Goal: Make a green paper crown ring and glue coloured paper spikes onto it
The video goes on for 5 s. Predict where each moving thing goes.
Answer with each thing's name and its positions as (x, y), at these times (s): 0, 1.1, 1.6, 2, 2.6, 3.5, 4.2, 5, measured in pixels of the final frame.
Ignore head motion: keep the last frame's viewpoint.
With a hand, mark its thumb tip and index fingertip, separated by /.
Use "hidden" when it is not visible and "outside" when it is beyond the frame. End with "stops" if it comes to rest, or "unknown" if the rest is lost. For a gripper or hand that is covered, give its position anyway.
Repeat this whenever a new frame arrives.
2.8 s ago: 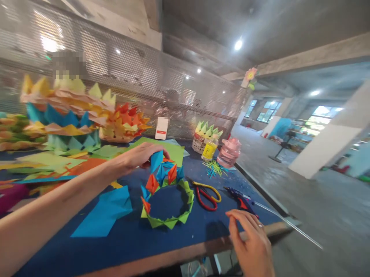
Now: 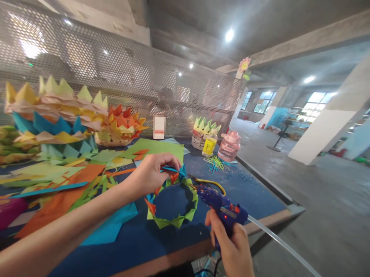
green paper crown ring: (172, 202) (172, 202) (172, 202) (172, 202) (172, 202) (172, 202) (175, 200) (179, 190)
dark blue hot glue gun: (224, 209) (215, 208) (209, 209) (209, 210) (209, 213) (242, 186) (241, 192) (241, 192)
blue folded paper spike: (172, 170) (179, 177) (177, 178) (176, 178) (174, 175) (172, 172) (170, 179) (163, 206)
left hand: (171, 173)/(177, 173) (183, 174)/(177, 182) (182, 176)/(174, 185) (182, 175)/(175, 184) (180, 169)/(175, 178) (179, 165)/(171, 176) (173, 185)/(172, 189) (161, 206)/(170, 205)
right hand: (212, 213)/(208, 229) (204, 216)/(201, 216) (198, 214)/(198, 206) (198, 216)/(199, 208) (200, 220)/(198, 212) (238, 185)/(244, 197) (173, 223)/(172, 215) (176, 217)/(168, 228)

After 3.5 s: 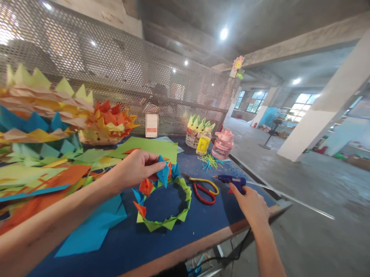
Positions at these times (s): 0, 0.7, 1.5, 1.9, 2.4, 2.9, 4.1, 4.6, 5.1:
green paper crown ring: (164, 203) (165, 202) (169, 192) (167, 194) (167, 192) (166, 194) (163, 199) (161, 198) (154, 212)
blue folded paper spike: (163, 172) (160, 180) (153, 208) (155, 211) (155, 211) hidden (158, 213) (162, 205) (159, 216)
left hand: (170, 165)/(162, 176) (164, 186)/(163, 190) (151, 208)/(161, 207) (156, 209)/(160, 211) (157, 210)/(159, 213) unknown
right hand: (231, 183)/(236, 194) (164, 225)/(163, 216) (167, 219)/(158, 230) (164, 221)/(158, 229) (162, 216)/(159, 224) (162, 219)/(160, 224) (161, 222)/(158, 225) (166, 213)/(164, 222) (160, 231)/(155, 237)

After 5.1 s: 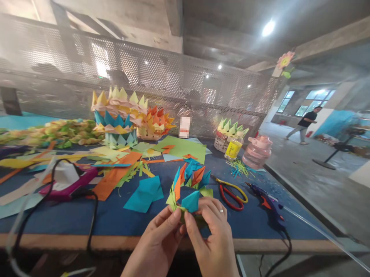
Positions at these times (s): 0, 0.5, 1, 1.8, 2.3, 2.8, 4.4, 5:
blue folded paper spike: (190, 202) (191, 206) (189, 205) (187, 205) (182, 195) (177, 198) (174, 200) (174, 200)
orange folded paper spike: (168, 147) (168, 147) (168, 147) (168, 147) (168, 147) (168, 147) (182, 144) (216, 189)
left hand: (183, 209)/(182, 206) (185, 209)/(186, 202) (184, 210)/(185, 209) (184, 211)/(185, 210) (173, 219)/(176, 206) (150, 183)/(149, 176) (181, 141)/(181, 141) (214, 183)/(214, 184)
right hand: (191, 214)/(187, 217) (189, 217)/(185, 217) (188, 217)/(188, 218) (189, 219)/(187, 218) (185, 204)/(183, 204) (182, 206)/(181, 197) (222, 209)/(216, 205) (232, 200)/(224, 194)

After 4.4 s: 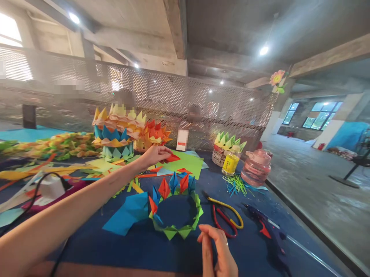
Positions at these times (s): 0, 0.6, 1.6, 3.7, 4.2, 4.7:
orange folded paper spike: (172, 158) (198, 211) (191, 212) hidden hidden (184, 185)
left hand: (172, 155)/(172, 155) (195, 204)/(196, 205) (197, 220)/(196, 222) unknown
right hand: (206, 235)/(200, 230) (216, 225)/(208, 217) (209, 233)/(209, 223) unknown

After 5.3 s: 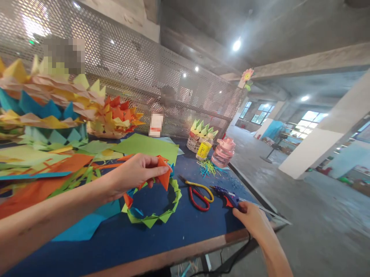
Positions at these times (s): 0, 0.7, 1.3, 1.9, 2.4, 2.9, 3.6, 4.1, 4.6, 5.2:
dark blue hot glue gun: (231, 200) (229, 204) (226, 209) (204, 209) (199, 209) (199, 210) (199, 213) (214, 212) (238, 197) (229, 200)
orange folded paper spike: (164, 172) (162, 168) (163, 171) (166, 179) (167, 181) (166, 180) (165, 177) (164, 173) (165, 174) (165, 181)
left hand: (172, 169)/(168, 178) (170, 165)/(167, 172) (170, 167)/(168, 172) (174, 174)/(171, 181) (173, 177)/(171, 186) (172, 176)/(169, 184) (171, 172)/(167, 183) (172, 167)/(166, 178) (173, 171)/(166, 180) (172, 177)/(170, 184)

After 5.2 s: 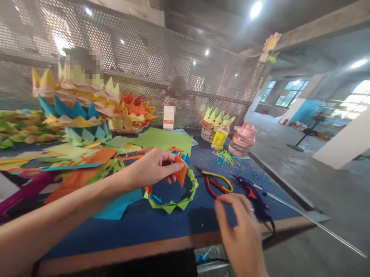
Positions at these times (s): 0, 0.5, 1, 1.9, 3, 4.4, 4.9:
green paper crown ring: (170, 191) (176, 186) (174, 190) (175, 185) (174, 185) (166, 193) (162, 198)
blue folded paper spike: (156, 199) (158, 201) (155, 213) hidden hidden (157, 182) (154, 185)
orange folded paper spike: (181, 170) (173, 180) (170, 192) (171, 197) (175, 200) (170, 191) (170, 194)
left hand: (187, 166)/(186, 173) (178, 175)/(176, 186) (172, 188)/(171, 198) (171, 195)/(163, 204) (180, 194)/(182, 204) (162, 205)/(162, 199) (161, 205)/(164, 198)
right hand: (223, 203)/(222, 199) (176, 206)/(175, 204) (178, 211)/(175, 214) (177, 203)/(177, 208) (176, 205)/(176, 202) (171, 204)/(170, 207) (169, 206)/(166, 209)

